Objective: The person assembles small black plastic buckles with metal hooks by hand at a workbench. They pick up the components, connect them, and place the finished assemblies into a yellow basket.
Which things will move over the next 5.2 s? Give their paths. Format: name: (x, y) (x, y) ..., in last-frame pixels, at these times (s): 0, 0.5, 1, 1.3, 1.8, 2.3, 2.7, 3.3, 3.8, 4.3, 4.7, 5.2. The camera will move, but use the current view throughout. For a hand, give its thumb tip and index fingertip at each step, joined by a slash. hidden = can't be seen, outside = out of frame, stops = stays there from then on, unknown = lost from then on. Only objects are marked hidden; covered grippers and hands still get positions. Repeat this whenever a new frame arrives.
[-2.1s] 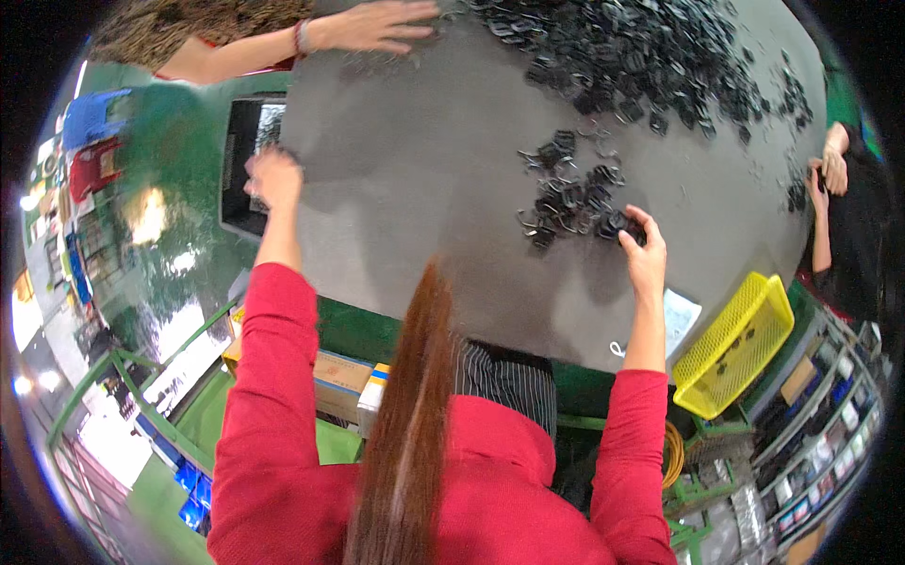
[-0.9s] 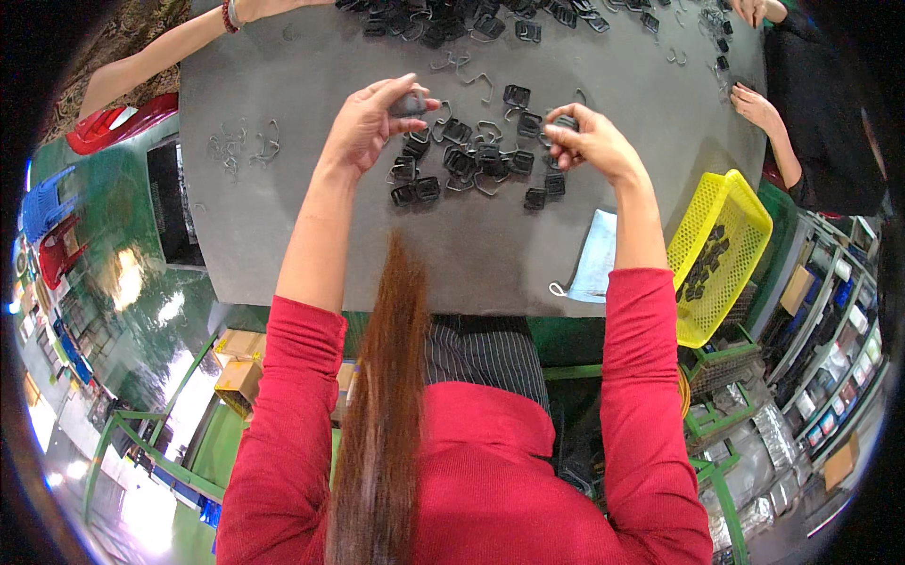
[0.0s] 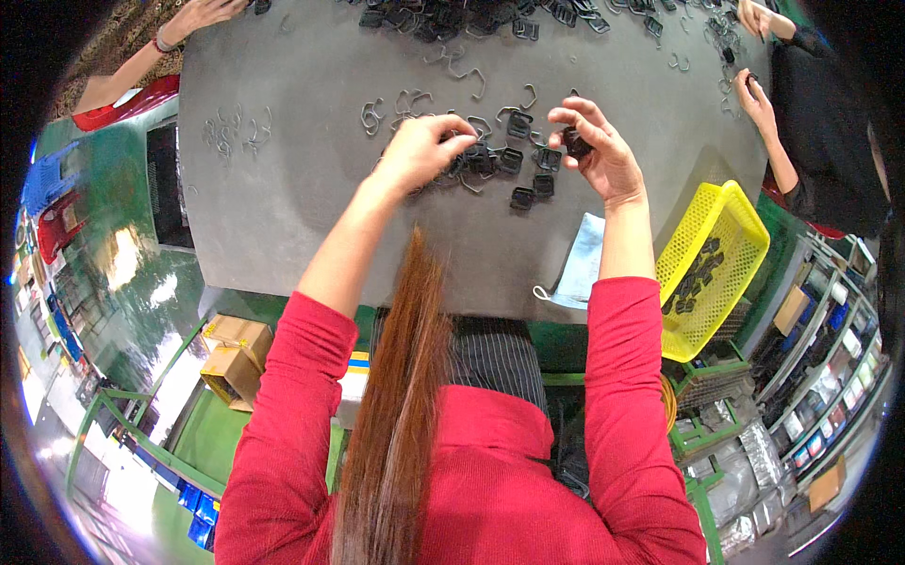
handful of black plastic buckles: (575, 141) (569, 156) (577, 183) (581, 193) (545, 184) (713, 301) hidden hidden hidden hidden hidden hidden
handful of black plastic buckles: (452, 141) (438, 150) (430, 159) (489, 143) (490, 148) (716, 282) hidden hidden hidden hidden hidden hidden
handful of black plastic buckles: hidden hidden hidden hidden hidden hidden hidden (441, 155) (375, 154) (336, 138) (349, 157) (362, 161)
handful of black plastic buckles: hidden hidden hidden hidden hidden hidden hidden (477, 153) (475, 168) (479, 167) (489, 178) (475, 182)
left hand: (473, 142)/(467, 132) (458, 134)/(441, 141) (452, 127)/(451, 144) (510, 146)/(503, 136) (490, 148)/(480, 135) (715, 283)/(704, 247) (507, 123)/(493, 95) (442, 154)/(425, 143) (385, 126)/(381, 141) (328, 141)/(342, 133) (371, 146)/(378, 148) (390, 161)/(382, 162)
right hand: (576, 113)/(561, 115) (572, 136)/(564, 137) (565, 177)/(565, 176) (563, 176)/(565, 157) (529, 186)/(545, 183) (716, 287)/(723, 288) (525, 205)/(543, 187) (472, 162)/(498, 147) (474, 172)/(499, 159) (470, 167)/(489, 162) (481, 156)/(476, 154) (461, 171)/(464, 164)

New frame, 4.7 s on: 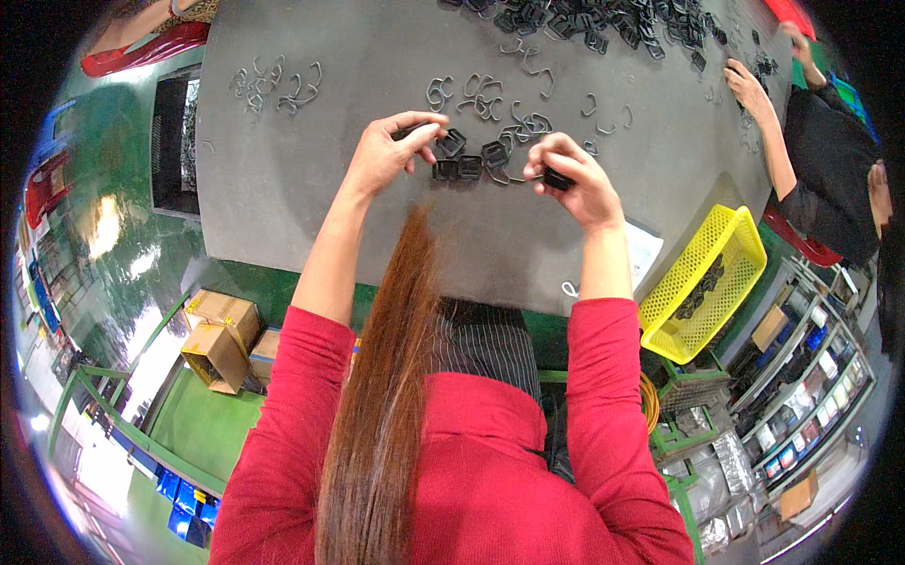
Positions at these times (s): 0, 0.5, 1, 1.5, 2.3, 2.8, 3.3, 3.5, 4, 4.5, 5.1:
handful of black plastic buckles: (410, 133) (419, 139) (356, 137) (381, 165) (716, 298) hidden hidden hidden hidden hidden hidden
handful of black plastic buckles: (556, 177) (542, 178) (471, 143) (513, 193) (705, 314) hidden hidden hidden hidden hidden hidden
bunch of metal hooks: hidden (495, 125) (495, 125) (495, 125) (495, 125) (489, 130) (337, 104) (324, 107) (187, 112) hidden hidden
heap of black buckles and metal hooks: hidden hidden hidden hidden hidden hidden hidden hidden hidden outside (544, 14)
left hand: (438, 125)/(441, 128) (451, 144)/(440, 143) (395, 119)/(376, 118) (395, 148)/(398, 149) (717, 308)/(714, 287) (604, 127)/(614, 95) (450, 112)/(444, 74) (545, 201)/(568, 179) (227, 101)/(216, 81) outside outside
right hand: (551, 154)/(545, 152) (531, 165)/(531, 158) (452, 150)/(470, 135) (501, 185)/(499, 180) (728, 306)/(716, 291) (696, 292)/(702, 284) (659, 250)/(664, 235) (631, 219)/(634, 202) (575, 173)/(574, 154) (637, 45)/(662, 48) (550, 7)/(565, 1)

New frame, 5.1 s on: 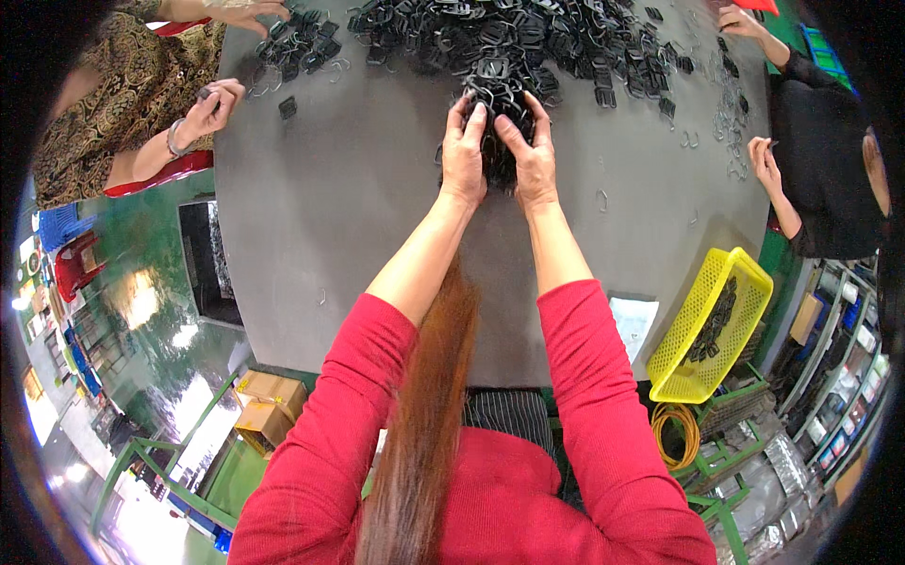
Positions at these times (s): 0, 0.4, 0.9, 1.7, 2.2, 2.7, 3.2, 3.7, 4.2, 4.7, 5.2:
heap of black buckles and metal hooks: (498, 127) (489, 239) stops
handful of black plastic buckles: hidden (426, 195) (468, 336) (578, 237) (585, 291) (574, 295) hidden hidden hidden hidden hidden
handful of black plastic buckles: hidden (593, 227) (635, 263) (622, 262) (625, 282) (605, 263) (716, 317) hidden hidden hidden hidden
clump of black buckles and metal hooks: hidden hidden hidden hidden hidden hidden (564, 257) (574, 235) (557, 282) stops
handful of black plastic buckles: hidden hidden hidden hidden hidden hidden hidden hidden (542, 234) (520, 232) (513, 259)
left hand: (478, 108)/(475, 93) (438, 194)/(435, 178) (473, 343)/(469, 328) (582, 238)/(574, 226) (594, 305)/(581, 275) (586, 300)/(567, 291) (679, 271)/(681, 244) (554, 226)/(568, 207) (548, 230)/(541, 224) (529, 238)/(523, 227) (526, 252)/(523, 250)
right hand: (501, 119)/(519, 97) (582, 216)/(581, 206) (624, 254)/(628, 245) (613, 265)/(612, 258) (617, 277)/(621, 279) (596, 269)/(607, 262) (710, 315)/(723, 305) (571, 235)/(577, 202) (591, 199)/(605, 193) (595, 246)/(601, 230) (582, 277)/(588, 263)

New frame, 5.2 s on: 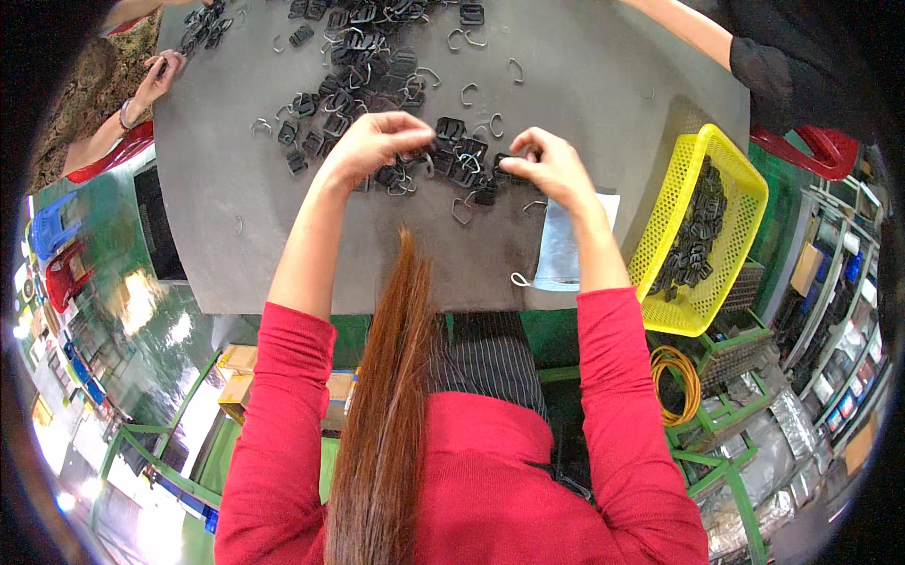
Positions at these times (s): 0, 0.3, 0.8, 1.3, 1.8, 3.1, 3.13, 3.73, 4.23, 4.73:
handful of black plastic buckles: (414, 148) (403, 140) (413, 143) (429, 126) (437, 168) (397, 154) (396, 154) (439, 164) (435, 140) (705, 229)
handful of black plastic buckles: (509, 164) (533, 146) (518, 178) (567, 167) (561, 176) (490, 177) (489, 177) (533, 175) (661, 201) hidden
left hand: (427, 137)/(428, 139) (412, 124)/(410, 128) (406, 119)/(415, 124) (429, 129)/(428, 122) (447, 163)/(429, 154) (415, 157)/(403, 138) (416, 158)/(402, 140) (445, 166)/(437, 151) (441, 137)/(430, 143) (700, 243)/(700, 206)
right hand: (510, 168)/(518, 153) (519, 150)/(522, 146) (515, 171)/(530, 163) (554, 166)/(572, 165) (560, 157)/(546, 162) (481, 181)/(494, 172) (481, 180)/(495, 172) (535, 176)/(538, 176) (659, 207)/(659, 208) (739, 263)/(751, 264)

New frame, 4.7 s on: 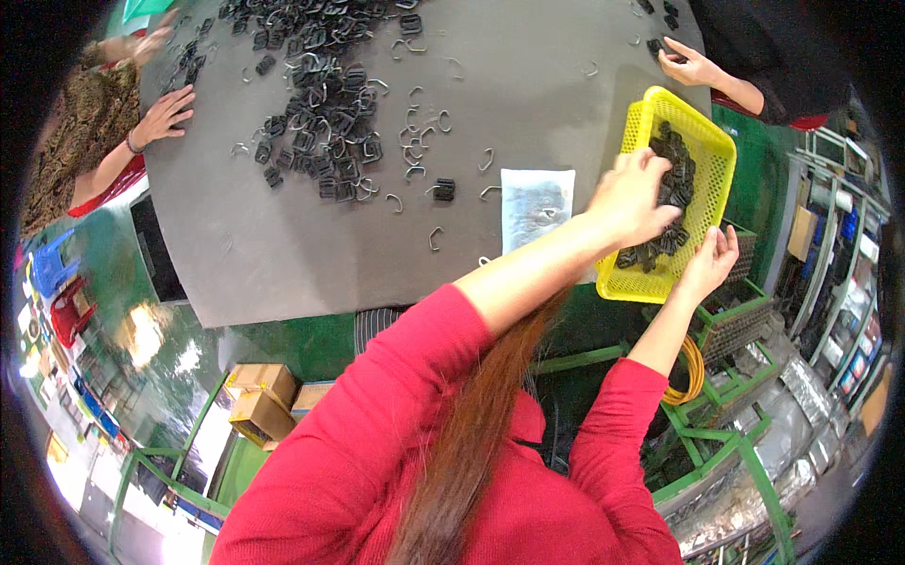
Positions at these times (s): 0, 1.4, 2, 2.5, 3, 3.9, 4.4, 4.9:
handful of black plastic buckles: hidden (300, 190) (270, 188) (265, 182) (226, 187) (253, 157) (259, 176) (286, 169)
handful of black plastic buckles: hidden (323, 101) (307, 113) (294, 123) (343, 84) (299, 108) (301, 138) (306, 154)
left hand: (659, 206)/(654, 169) (290, 191)/(297, 182) (263, 192)/(268, 186) (259, 187)/(262, 181) (215, 173)/(229, 169) (258, 147)/(259, 153) (254, 171)/(257, 175) (287, 173)/(277, 178)
right hand: (711, 224)/(725, 224) (317, 113)/(321, 98) (427, 77)/(424, 65) (290, 135)/(301, 114) (329, 62)/(327, 74) (282, 116)/(296, 106) (298, 143)/(308, 133) (306, 154)/(316, 133)

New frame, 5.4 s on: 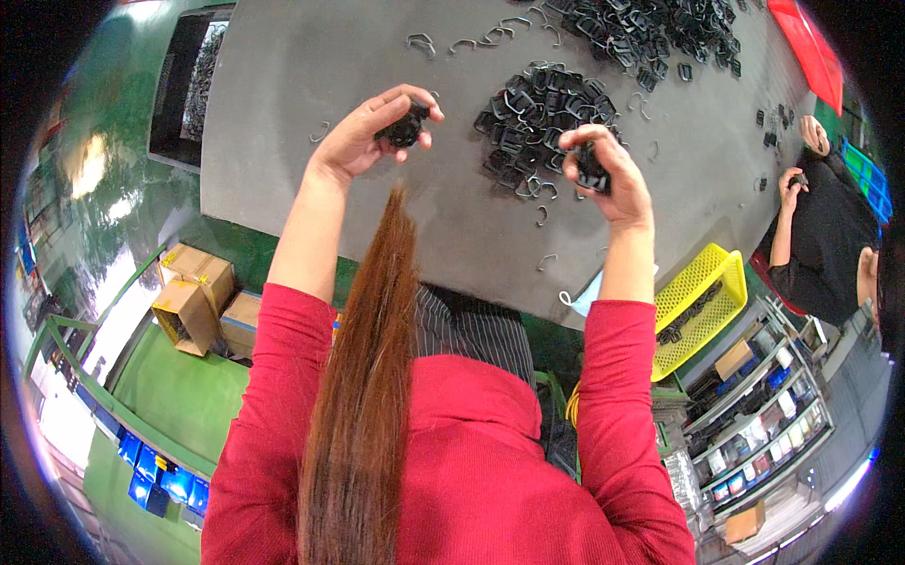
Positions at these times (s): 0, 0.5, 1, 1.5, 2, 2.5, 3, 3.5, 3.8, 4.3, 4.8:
handful of black plastic buckles: (403, 127) (483, 126) (609, 205) hidden hidden hidden hidden hidden hidden hidden hidden
handful of black plastic buckles: (590, 167) (514, 139) (658, 257) (707, 311) hidden hidden hidden hidden hidden hidden hidden
handful of black plastic buckles: hidden hidden hidden hidden (486, 153) (447, 130) (468, 96) (460, 99) (454, 101) (420, 84) (389, 114)
handful of black plastic buckles: hidden hidden hidden hidden (511, 117) (599, 171) (590, 164) (519, 151) (556, 99) (561, 101) (557, 110)
left hand: (415, 98)/(426, 109) (484, 130)/(470, 118) (606, 216)/(596, 206) (674, 265)/(684, 245) (488, 166)/(476, 149) (463, 123)/(459, 118) (472, 94)/(460, 93) (449, 82)/(418, 66) (467, 105)/(455, 101) (428, 81)/(406, 73) (379, 83)/(407, 83)
right hand: (591, 139)/(572, 131) (519, 141)/(528, 132) (665, 243)/(660, 240) (701, 301)/(717, 303) (508, 127)/(524, 112) (591, 166)/(598, 158) (582, 151)/(578, 147) (518, 151)/(528, 145) (545, 90)/(546, 81) (541, 77)/(540, 70) (564, 90)/(563, 95)

